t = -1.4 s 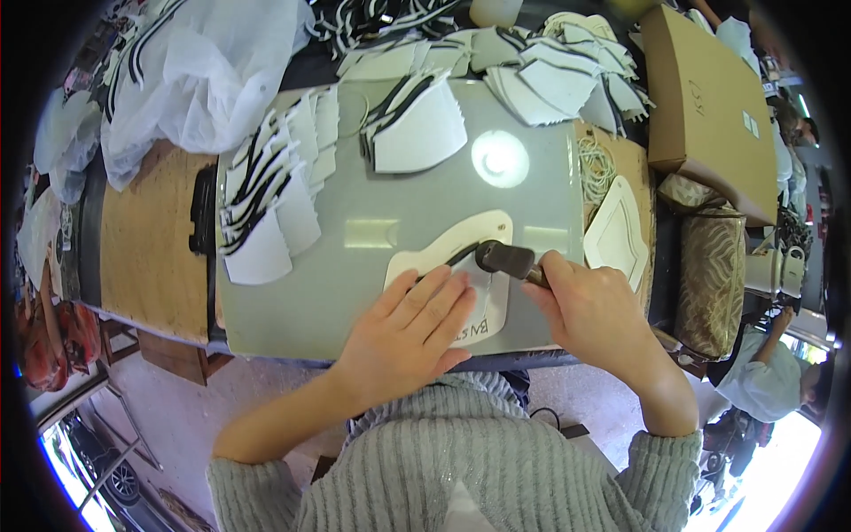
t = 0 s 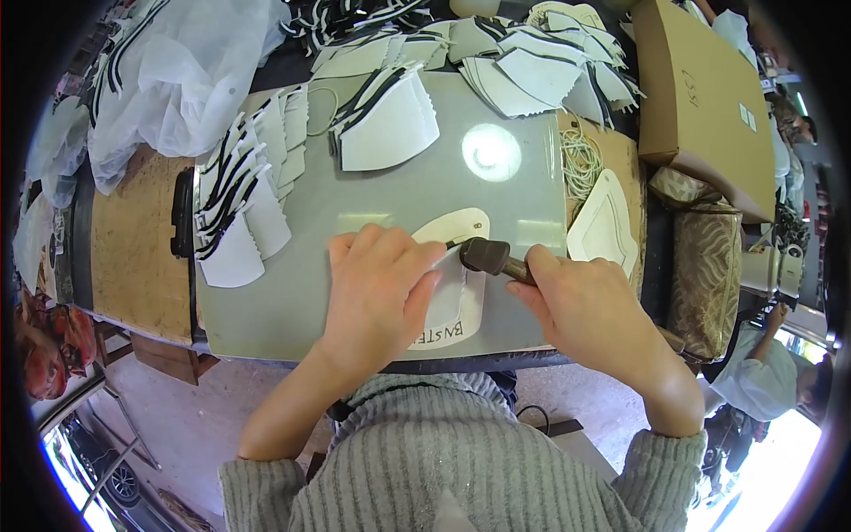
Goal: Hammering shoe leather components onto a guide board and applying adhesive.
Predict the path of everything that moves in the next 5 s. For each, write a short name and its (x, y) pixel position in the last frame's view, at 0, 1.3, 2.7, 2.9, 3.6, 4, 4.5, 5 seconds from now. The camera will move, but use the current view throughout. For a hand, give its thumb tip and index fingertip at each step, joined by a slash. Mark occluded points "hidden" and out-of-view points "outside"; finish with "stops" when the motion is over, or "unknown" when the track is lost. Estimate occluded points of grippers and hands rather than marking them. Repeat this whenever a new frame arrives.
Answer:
left hand: (427, 276)/(434, 255) (426, 286)/(439, 261) (441, 269)/(434, 261) (426, 269)/(424, 258) (434, 285)/(441, 260) (429, 297)/(437, 268) (420, 294)/(425, 269) (422, 298)/(427, 275)
right hand: (516, 288)/(548, 285) (510, 285)/(544, 278) (512, 282)/(544, 278) (508, 285)/(540, 280) (513, 289)/(549, 284) (508, 292)/(547, 284) (502, 294)/(538, 290) (497, 296)/(536, 291)

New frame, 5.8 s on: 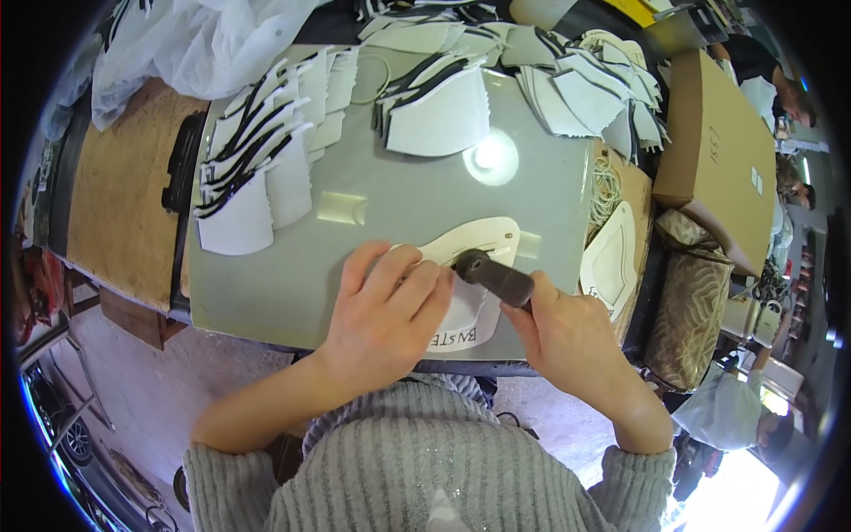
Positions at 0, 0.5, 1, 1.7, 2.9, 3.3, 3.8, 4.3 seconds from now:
wooden-handled cobbler's hammer: (509, 285) (500, 284) (512, 279) (500, 284) (479, 305) (472, 307) (451, 310) (538, 236)
cream guide board marked BNSTEVE3: (463, 293) (457, 290) (454, 290) (454, 291) (456, 289) (452, 289) (448, 285) (443, 289)
white leather piece with black trim: (461, 301) (457, 300) (456, 298) (454, 299) (439, 307) (435, 311) (459, 284) (444, 296)
left hand: (430, 302)/(437, 276) (425, 304)/(430, 285) (417, 306)/(425, 287) (407, 303)/(422, 291) (398, 313)/(408, 292) (401, 316)/(401, 288) (401, 309)/(379, 282) (384, 280)/(378, 260)
right hand: (502, 309)/(538, 309) (502, 311)/(536, 308) (501, 309)/(534, 309) (494, 311)/(531, 308) (483, 322)/(520, 314) (479, 322)/(515, 312) (466, 324)/(504, 317) (519, 258)/(546, 262)

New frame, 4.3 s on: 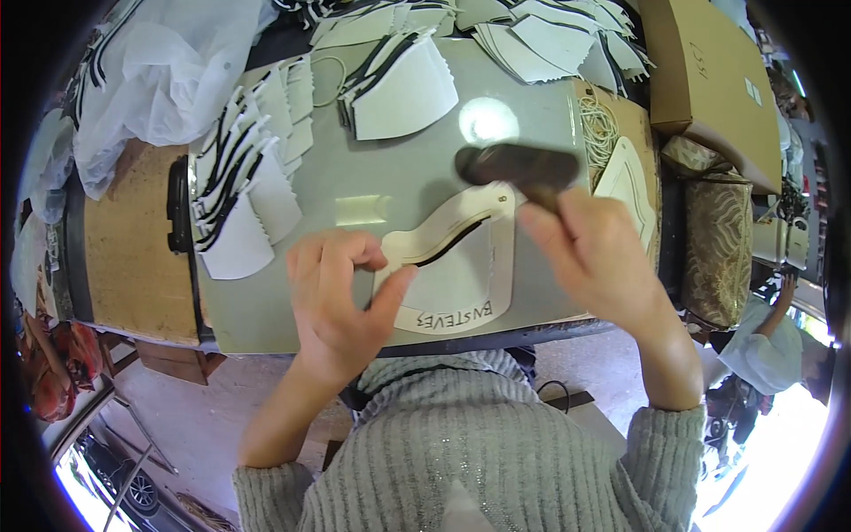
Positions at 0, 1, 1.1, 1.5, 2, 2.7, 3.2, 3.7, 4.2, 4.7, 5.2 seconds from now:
wooden-handled cobbler's hammer: (539, 190) (530, 295) (569, 248) (530, 211) (537, 201) (532, 198) (534, 198) (536, 202) (535, 197) (532, 198) (528, 202)
cream guide board marked BNSTEVE3: (455, 266) (453, 260) (456, 261) (462, 253) (466, 251) (461, 271) (460, 280) (449, 255) (450, 242) stops
white leather piece with black trim: (455, 273) (454, 269) (454, 269) (469, 259) (473, 253) (473, 257) (462, 260) (452, 262) (453, 247) stops
left hand: (395, 269)/(382, 251) (392, 262)/(393, 249) (410, 270)/(401, 256) (464, 310)/(440, 280) (460, 284)/(498, 249) (471, 277)/(480, 267) (480, 287)/(484, 262) (459, 318)/(428, 231) (457, 286)/(421, 196) (449, 263)/(424, 185) (450, 287)/(441, 224)
right hand: (522, 217)/(554, 217) (536, 303)/(563, 288) (545, 288)/(565, 278) (524, 220)/(522, 253) (530, 205)/(516, 233) (521, 209)/(517, 237) (522, 211)/(511, 229) (522, 214)/(515, 235) stops

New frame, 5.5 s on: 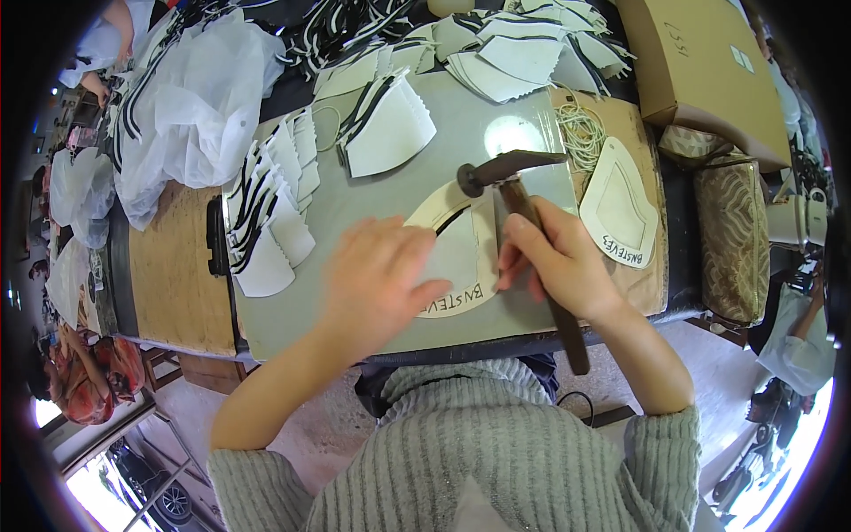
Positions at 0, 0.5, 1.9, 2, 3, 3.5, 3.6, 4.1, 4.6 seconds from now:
wooden-handled cobbler's hammer: (521, 207) (539, 211) (500, 208) (501, 208) (535, 165) (550, 183) (545, 186) (538, 201) (533, 200)
white leather piece with black trim: (452, 255) (447, 260) (455, 257) (457, 257) (500, 245) (256, 261) stops
white leather piece with black trim: (390, 132) (390, 132) (390, 132) (390, 132) (390, 132) (390, 132) (390, 132) (396, 126) (405, 123)
left hand: (437, 279)/(424, 234) (426, 310)/(417, 275) (439, 299)/(429, 276) (438, 300)/(430, 278) (430, 257)/(422, 245) (246, 279)/(245, 270) (246, 281)/(228, 268) (391, 158)/(363, 125) (391, 144)/(371, 115)
right hand: (510, 216)/(518, 242) (531, 223)/(530, 247) (490, 220)/(498, 243) (491, 219)/(499, 243) (499, 224)/(502, 188) (514, 219)/(522, 194) (512, 217)/(520, 196) (512, 221)/(518, 214) (508, 227)/(515, 218)

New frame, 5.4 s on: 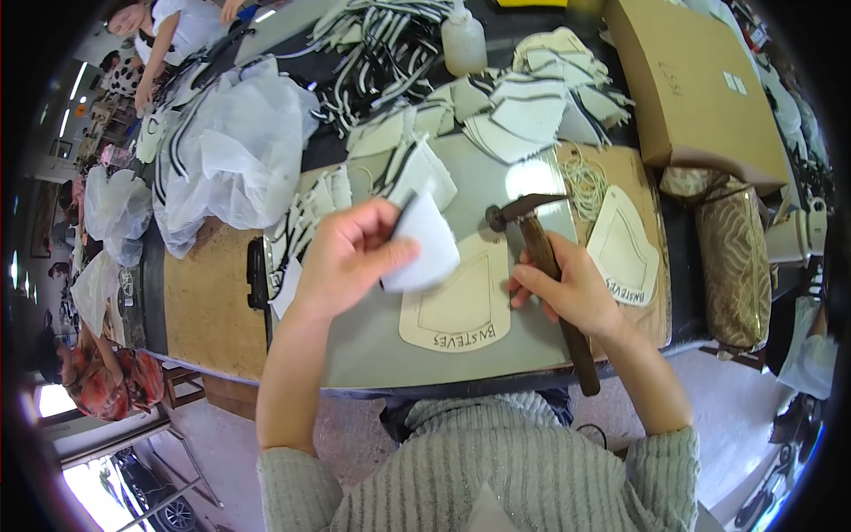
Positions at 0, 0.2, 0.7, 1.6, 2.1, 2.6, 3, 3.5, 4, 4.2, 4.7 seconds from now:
wooden-handled cobbler's hammer: (539, 247) (534, 245) (535, 246) (511, 281) (507, 286) (504, 293) (504, 283) (521, 268) (518, 265) (519, 265) (540, 258)
white leather piece with black trim: (422, 246) (456, 298) (461, 297) (464, 298) (454, 305) (455, 305) (455, 301) (463, 296) (463, 297) (468, 296) (465, 288)
left hand: (415, 253)/(407, 239) (453, 305)/(446, 292) (458, 306)/(452, 290) (460, 305)/(446, 287) (435, 306)/(420, 280) (429, 307)/(412, 288) (449, 372)/(457, 334) (451, 361)/(463, 327) (448, 327)/(433, 314) (452, 328)/(431, 314) (480, 365)/(487, 307)
right hand: (517, 271)/(525, 266) (513, 268)/(522, 263) (512, 270)/(522, 266) (499, 302)/(493, 293) (495, 304)/(488, 293) (496, 311)/(490, 297) (494, 304)/(491, 298) (508, 283)/(508, 286) (506, 278)/(507, 284) (507, 278)/(508, 285) (544, 288)/(567, 278)

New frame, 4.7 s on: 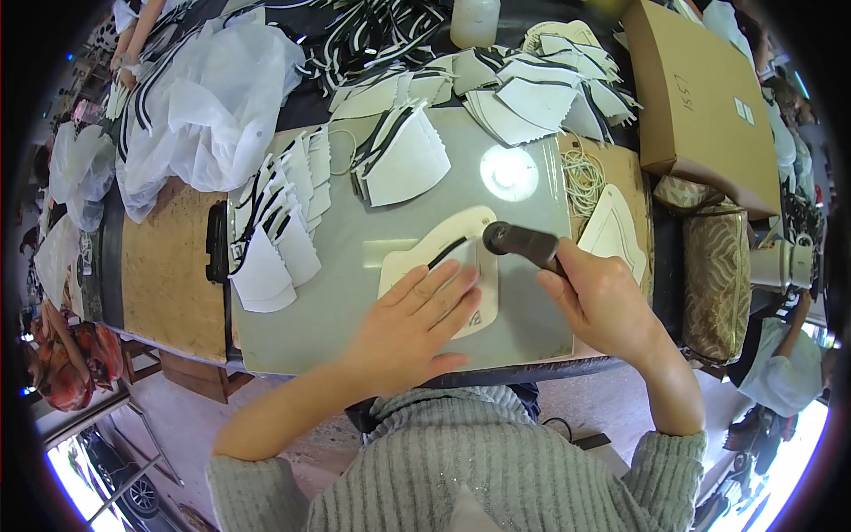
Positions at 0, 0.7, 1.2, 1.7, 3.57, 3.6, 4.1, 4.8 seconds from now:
wooden-handled cobbler's hammer: (539, 250) (506, 269) (517, 261) (524, 263) (512, 250) (511, 256) (517, 247) (513, 272)
cream guide board marked BNSTEVE3: (448, 275) (460, 298) (469, 293) (473, 288) (475, 285) (475, 285) (471, 289) (466, 289)
white leather piece with black trim: (449, 273) (452, 306) (469, 296) (469, 294) (473, 291) (474, 292) (469, 295) (464, 295)
left hand: (459, 355)/(473, 295) (448, 265)/(443, 259) (452, 290)/(466, 262) (445, 294)/(463, 269) (454, 289)/(462, 262) (454, 287)/(462, 261) (449, 295)/(459, 269) (439, 298)/(453, 270)
right hand: (539, 282)/(563, 275) (519, 295)/(547, 287) (529, 290)/(553, 282) (530, 284)/(560, 278) (522, 277)/(551, 270) (520, 280)/(548, 273) stops

